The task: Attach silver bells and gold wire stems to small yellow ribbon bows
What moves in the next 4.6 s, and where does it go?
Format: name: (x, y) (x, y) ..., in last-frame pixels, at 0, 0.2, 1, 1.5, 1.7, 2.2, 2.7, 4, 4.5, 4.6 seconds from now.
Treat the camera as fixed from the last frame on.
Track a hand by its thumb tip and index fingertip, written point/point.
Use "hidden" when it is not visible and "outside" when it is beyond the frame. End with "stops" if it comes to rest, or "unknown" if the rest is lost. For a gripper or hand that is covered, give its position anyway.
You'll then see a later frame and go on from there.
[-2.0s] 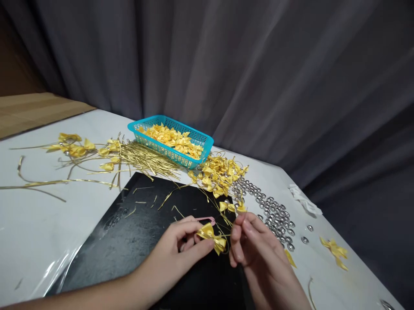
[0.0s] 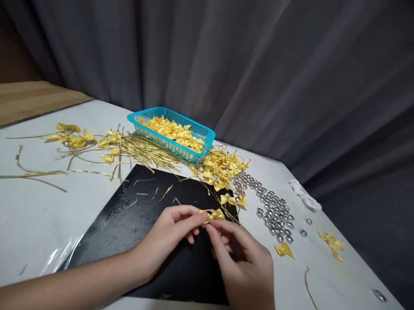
yellow ribbon bow with silver bell and gold wire: (212, 216) (211, 215) (208, 216) (206, 214) (205, 215) (204, 227) (210, 242) (210, 241) (206, 244) (207, 245)
left hand: (212, 215)/(214, 224) (212, 218)/(214, 226) (210, 215)/(210, 221) (208, 212)/(206, 220) (210, 215)/(207, 221) (210, 230)/(208, 237) (213, 244)/(206, 252) (214, 240)/(205, 248) (212, 247)/(202, 254) (213, 247)/(202, 254)
right hand: (212, 228)/(206, 225) (210, 229)/(205, 226) (209, 229)/(206, 228) (208, 223)/(207, 230) (215, 225)/(209, 224) (213, 227)/(203, 228) (208, 228)/(208, 237) (214, 231)/(215, 243) (212, 236)/(208, 243) (210, 233)/(210, 238)

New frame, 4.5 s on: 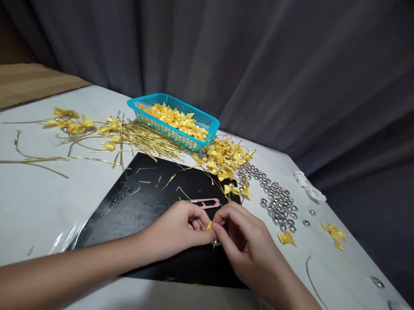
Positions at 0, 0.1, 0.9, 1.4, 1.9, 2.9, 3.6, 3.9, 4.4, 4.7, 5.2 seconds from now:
yellow ribbon bow with silver bell and gold wire: (213, 232) (214, 233) (219, 236) (216, 234) (221, 238) (219, 240) (219, 239) (219, 234) (216, 231) (214, 233) (219, 237)
right hand: (218, 223)/(214, 230) (217, 221)/(217, 226) (212, 219)/(218, 228) (215, 221)/(217, 232) (214, 219)/(222, 228) (214, 219)/(217, 230) (214, 217)/(221, 229) (223, 214)/(223, 229) (223, 221)/(220, 231) (219, 222)/(219, 232) (213, 218)/(219, 231)

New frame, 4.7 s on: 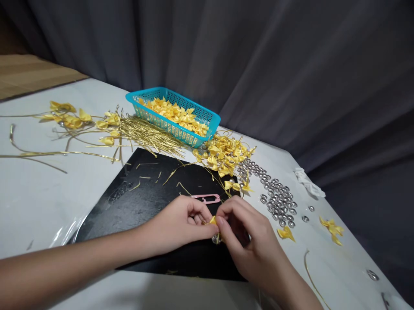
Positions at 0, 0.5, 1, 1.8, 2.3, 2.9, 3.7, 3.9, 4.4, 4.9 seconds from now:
yellow ribbon bow with silver bell and gold wire: (215, 228) (220, 232) (215, 218) (212, 210) (209, 205) (209, 204) (211, 210) stops
left hand: (222, 231)/(211, 236) (224, 231)/(212, 236) (222, 219)/(214, 224) (220, 210)/(212, 214) (216, 207)/(211, 213) (215, 203)/(210, 212) (217, 211)/(212, 216) stops
right hand: (220, 217)/(219, 227) (214, 213)/(220, 226) (224, 213)/(224, 226) (225, 217)/(216, 224) (214, 219)/(209, 219) (217, 211)/(217, 214) (221, 208)/(216, 211) (221, 208)/(217, 202) (221, 206)/(216, 202) (220, 209)/(214, 208)

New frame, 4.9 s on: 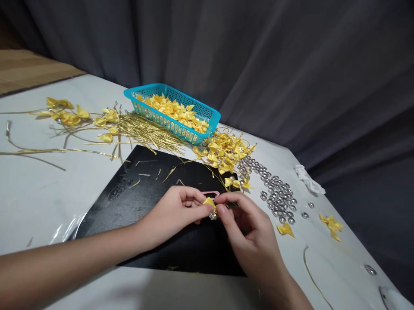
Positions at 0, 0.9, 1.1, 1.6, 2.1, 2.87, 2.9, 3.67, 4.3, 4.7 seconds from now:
yellow ribbon bow with silver bell and gold wire: (211, 208) (214, 215) (215, 215) (214, 217) (219, 233) (213, 213) (213, 211) (215, 208) (217, 217) (217, 218)
left hand: (218, 209)/(211, 214) (220, 215)/(211, 221) (219, 216)/(211, 222) (218, 216)/(211, 221) (221, 236)/(213, 237) (220, 214)/(212, 221) (220, 212)/(213, 219) (219, 210)/(212, 213) (221, 216)/(212, 221) (220, 218)/(208, 224)
right hand: (220, 205)/(215, 205) (219, 206)/(216, 207) (221, 204)/(219, 210) (216, 208)/(217, 214) (215, 219)/(221, 224) (216, 214)/(224, 215) (216, 216)/(223, 216) (211, 212)/(215, 206) (221, 199)/(222, 204) (227, 196)/(226, 201)

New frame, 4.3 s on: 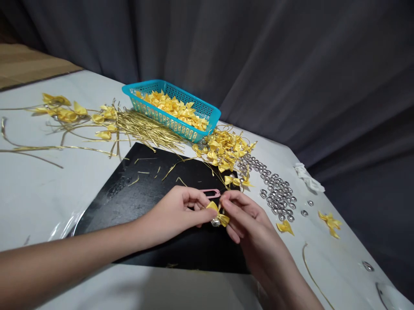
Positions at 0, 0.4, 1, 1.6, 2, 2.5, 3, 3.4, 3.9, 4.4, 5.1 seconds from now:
yellow ribbon bow with silver bell and gold wire: (217, 214) (217, 215) (216, 215) (216, 217) (216, 219) (216, 218) (216, 219) (215, 219) (216, 215) (215, 207) (215, 198)
left hand: (221, 213)/(212, 219) (220, 215)/(208, 221) (220, 212)/(210, 220) (218, 217)/(209, 222) (219, 219)/(211, 225) (218, 218)/(209, 223) (217, 223)/(209, 226) (217, 222)/(210, 225) (218, 213)/(210, 221) (218, 202)/(213, 211) (215, 192)/(213, 202)
right hand: (221, 196)/(222, 201) (227, 193)/(226, 198) (220, 199)/(215, 202) (221, 192)/(217, 220) (214, 202)/(214, 214) (216, 200)/(215, 209) (234, 194)/(230, 196) (236, 195)/(233, 198) (238, 189)/(235, 192) (235, 193)/(233, 197) (245, 195)/(240, 200)

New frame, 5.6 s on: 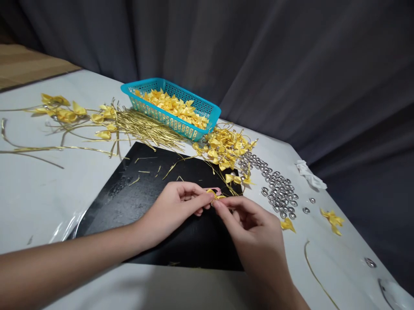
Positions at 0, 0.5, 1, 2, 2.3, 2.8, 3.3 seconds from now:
yellow ribbon bow with silver bell and gold wire: (215, 196) (212, 205) (211, 205) (214, 198) stops

